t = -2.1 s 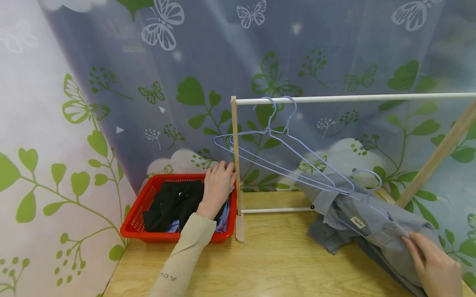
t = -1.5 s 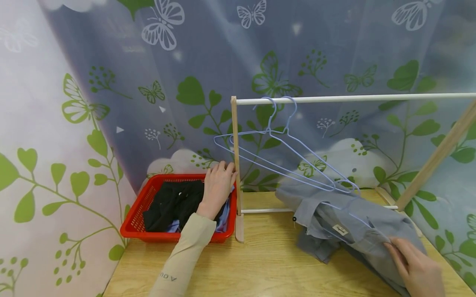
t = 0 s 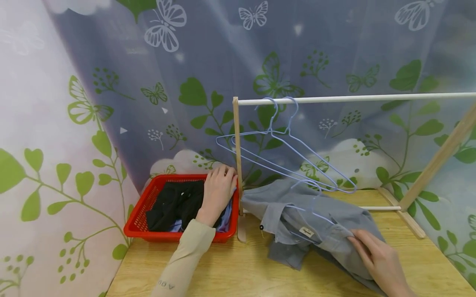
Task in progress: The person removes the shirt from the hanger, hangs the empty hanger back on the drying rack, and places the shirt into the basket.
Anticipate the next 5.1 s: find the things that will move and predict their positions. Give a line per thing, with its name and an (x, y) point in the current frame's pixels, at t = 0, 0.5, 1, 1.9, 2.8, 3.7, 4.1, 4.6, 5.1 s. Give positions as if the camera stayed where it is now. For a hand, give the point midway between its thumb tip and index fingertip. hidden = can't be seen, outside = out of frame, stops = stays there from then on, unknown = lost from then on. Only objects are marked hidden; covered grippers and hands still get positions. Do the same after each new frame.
grey button-up shirt: (320, 229) (313, 229) (313, 232) (297, 241) (293, 244) (291, 245) (274, 252) (272, 252) (276, 247)
light blue wire hanger: (308, 214) (305, 213) (305, 215) (287, 216) (285, 219) (272, 222) (257, 227) (257, 225) (246, 215)
left hand: (236, 174) (250, 191) (246, 203) (226, 208) (218, 231) (234, 221) (239, 216) (236, 213) (225, 207)
right hand: (344, 234) (344, 230) (346, 228) (336, 224) (347, 218) (333, 215) (317, 218) (320, 213) (336, 209)

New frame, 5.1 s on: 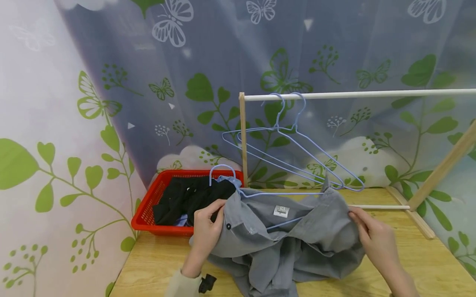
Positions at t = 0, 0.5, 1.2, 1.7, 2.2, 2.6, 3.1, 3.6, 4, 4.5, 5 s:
grey button-up shirt: (281, 243) (280, 250) (273, 250) (274, 251) (275, 251) (275, 249) (274, 248) (276, 248) stops
light blue wire hanger: (251, 211) (263, 221) (265, 219) (274, 222) (282, 224) (311, 215) (351, 211) (376, 217) (393, 214) (393, 171) (373, 142)
left hand: (230, 202) (242, 207) (244, 206) (254, 209) (255, 210) (247, 207) (234, 202) (232, 202) (233, 203) (235, 205) (238, 207)
right hand: (342, 207) (329, 202) (319, 210) (301, 211) (306, 212) (337, 204) (378, 206) (406, 219) (425, 217) (421, 173) (396, 143)

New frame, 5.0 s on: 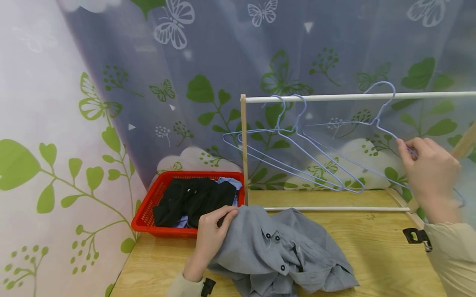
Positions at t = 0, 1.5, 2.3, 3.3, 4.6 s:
grey button-up shirt: (279, 252) (284, 254) (281, 253) (274, 254) (261, 236)
light blue wire hanger: (373, 144) (366, 151) stops
left hand: (239, 208) (261, 209) (276, 249) (272, 259) (263, 222)
right hand: (396, 145) (355, 195) (286, 249) (284, 257) (277, 224)

